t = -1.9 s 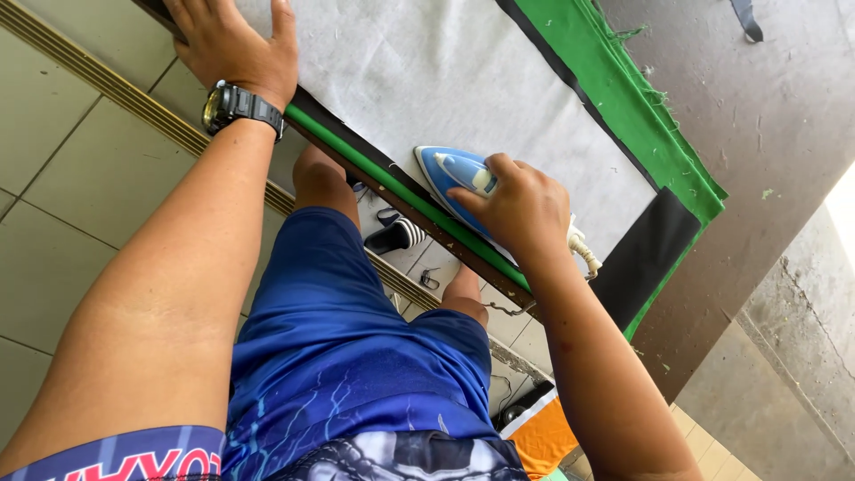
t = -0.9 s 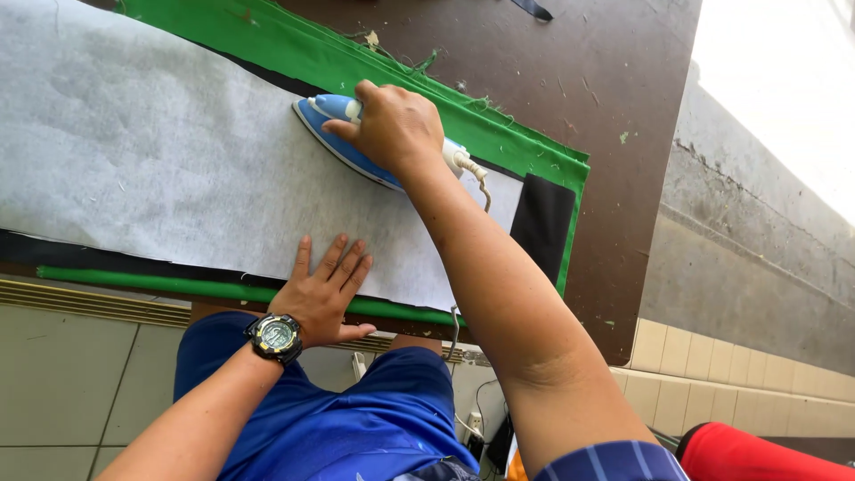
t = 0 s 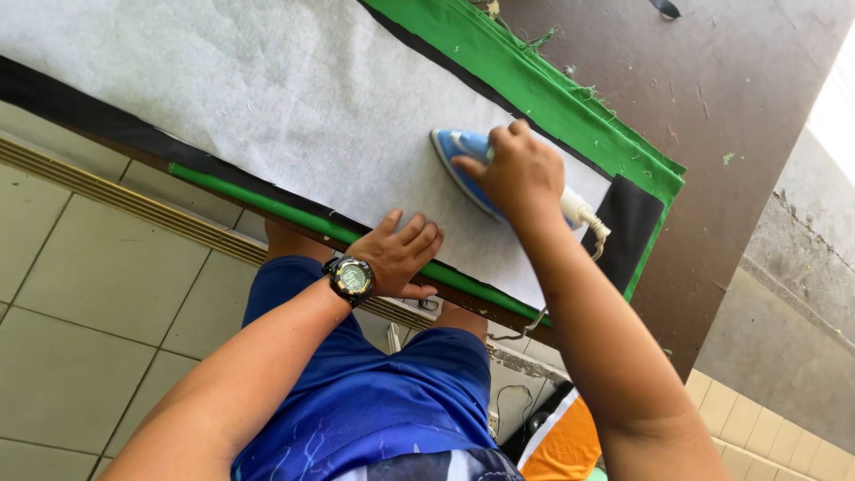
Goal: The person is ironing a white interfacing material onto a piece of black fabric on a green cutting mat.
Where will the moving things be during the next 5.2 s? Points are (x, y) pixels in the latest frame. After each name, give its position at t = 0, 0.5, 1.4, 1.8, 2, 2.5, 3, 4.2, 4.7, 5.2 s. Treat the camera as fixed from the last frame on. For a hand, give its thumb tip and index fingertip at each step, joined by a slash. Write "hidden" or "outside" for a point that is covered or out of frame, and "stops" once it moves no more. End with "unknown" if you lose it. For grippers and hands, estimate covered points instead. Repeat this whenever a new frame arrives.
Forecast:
blue and white clothes iron: (502, 179) (526, 124) (480, 216) (488, 165) (497, 138) (493, 137) (472, 213) (417, 238) (416, 232) (505, 261)
left hand: (436, 288)/(438, 235) (438, 291)/(438, 233) (437, 285)/(441, 233) (438, 289)/(439, 230) (439, 288)/(439, 229) (439, 282)/(432, 226) (367, 227)/(351, 194) unknown
right hand: (458, 167)/(495, 151) (476, 91)/(518, 80) (432, 203)/(469, 188) (437, 146)/(481, 133) (445, 113)/(487, 100) (439, 116)/(483, 104) (419, 200)/(458, 184) (359, 226)/(402, 219) (360, 229)/(400, 208) (458, 256)/(495, 239)

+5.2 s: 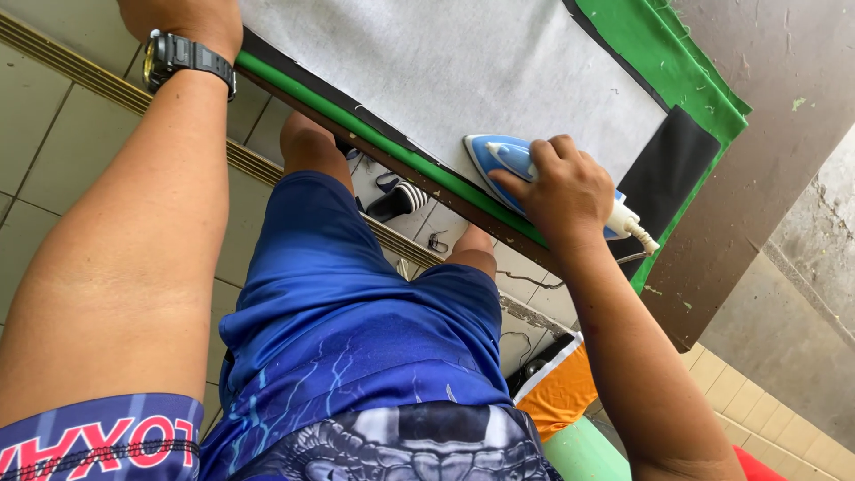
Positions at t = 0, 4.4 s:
blue and white clothes iron: (545, 186) (373, 80)
right hand: (493, 176)/(538, 160) (297, 69)/(347, 45)

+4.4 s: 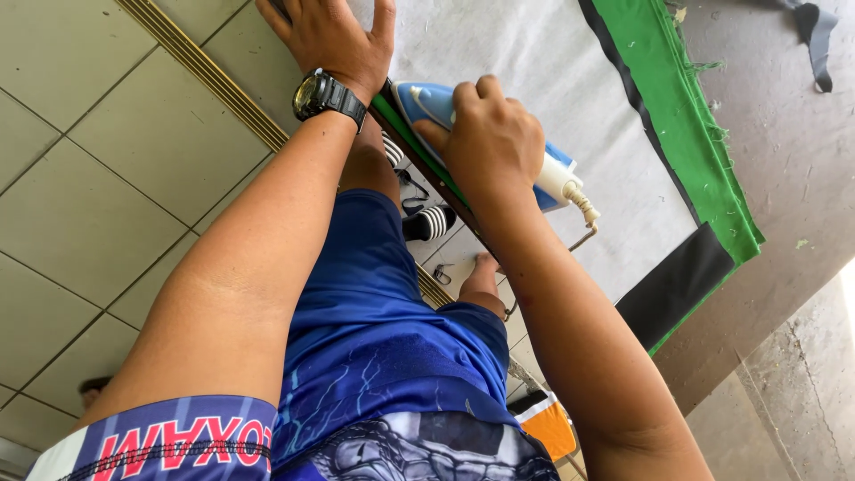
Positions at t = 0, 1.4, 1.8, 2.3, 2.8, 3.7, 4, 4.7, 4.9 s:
blue and white clothes iron: (482, 147) (554, 73) (500, 154) (535, 112) (577, 61) (547, 145) (530, 186) (590, 110) (600, 100)
right hand: (420, 120)/(470, 113) (502, 31)/(553, 22) (445, 121)/(495, 120) (479, 71)/(529, 68) (531, 12)/(582, 6) (500, 105)/(548, 107) (482, 152)/(527, 155) (546, 66)/(597, 64) (555, 54)/(606, 51)

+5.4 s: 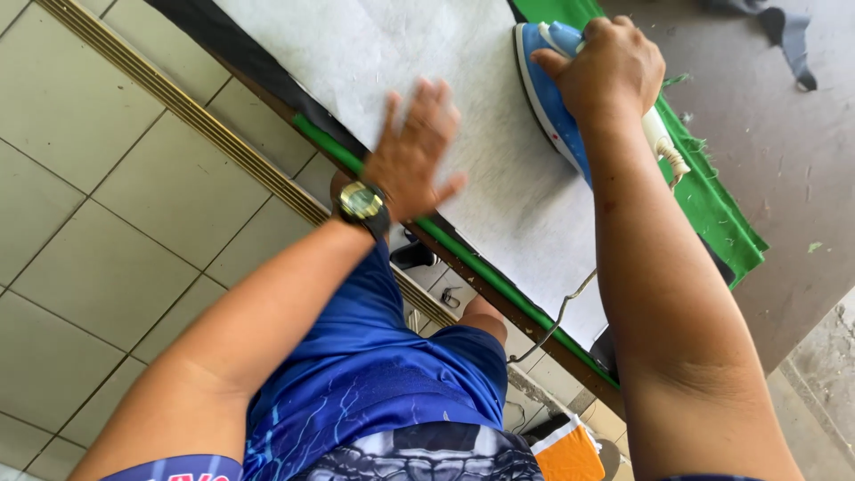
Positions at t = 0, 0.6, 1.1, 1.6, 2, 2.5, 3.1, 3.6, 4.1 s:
blue and white clothes iron: (585, 104) (546, 207) (561, 243) (597, 193) (611, 173) (613, 169) (588, 206) (590, 234) (590, 231)
left hand: (465, 170)/(456, 102) (481, 188)/(475, 131) (476, 255)/(495, 184) (448, 272)/(500, 212) (443, 269)/(498, 210) (445, 267)/(495, 210) (441, 263)/(501, 213) (442, 255)/(495, 205) (441, 251)/(495, 204)
right hand: (534, 53)/(585, 46) (497, 178)/(540, 178) (513, 219)/(556, 214) (553, 157)/(598, 160) (566, 133)/(613, 135) (571, 123)/(620, 126) (562, 172)/(600, 161) (574, 204)/(606, 204) (572, 198)/(605, 211)

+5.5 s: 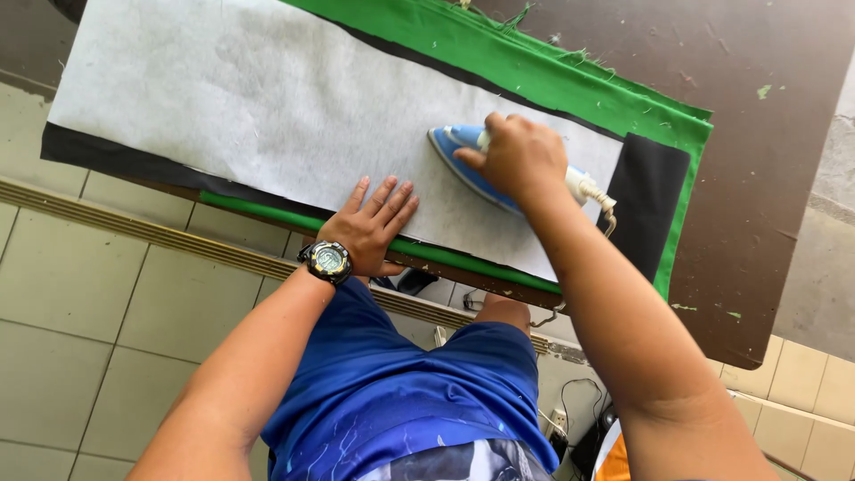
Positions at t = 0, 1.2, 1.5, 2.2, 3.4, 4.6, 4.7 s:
blue and white clothes iron: (501, 170) (499, 190) (496, 225) (484, 240) (394, 209) (551, 248) (551, 248)
left hand: (403, 263)/(418, 198) (405, 269)/(412, 204) (401, 261)/(406, 206) (286, 180)/(240, 126) (270, 170)/(229, 123) (263, 173)/(230, 127) (263, 173)/(230, 127)
right hand: (462, 158)/(494, 137) (447, 179)/(487, 164) (448, 220)/(479, 199) (428, 239)/(465, 220) (333, 210)/(366, 188) (502, 244)/(541, 228) (501, 244)/(540, 229)

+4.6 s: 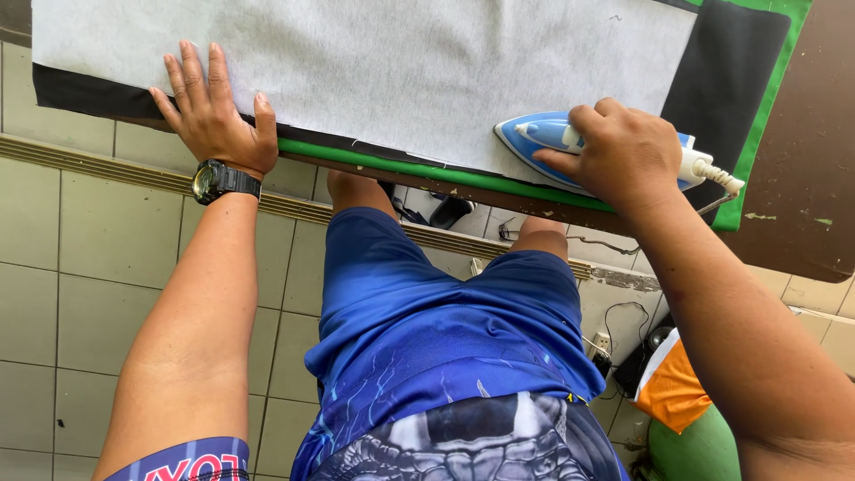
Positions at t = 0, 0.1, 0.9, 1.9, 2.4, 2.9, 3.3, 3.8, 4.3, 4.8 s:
blue and white clothes iron: (597, 154) (596, 154) (534, 152) (422, 123) (387, 114) (367, 112) (397, 117) (508, 145) (481, 130) (471, 33)
left hand: (261, 96)/(216, 44) (261, 96)/(216, 44) (259, 95)/(212, 45) (261, 98)/(211, 48) (257, 109)/(208, 52) (257, 108)/(209, 54) (260, 116)/(211, 55) stops
right hand: (537, 154)/(584, 131) (537, 154)/(583, 132) (468, 152)/(515, 130) (348, 133)/(388, 105) (311, 128)/(345, 98) (290, 119)/(320, 92) (324, 132)/(354, 96) (446, 154)/(488, 124) (415, 134)/(460, 107) (404, 28)/outside

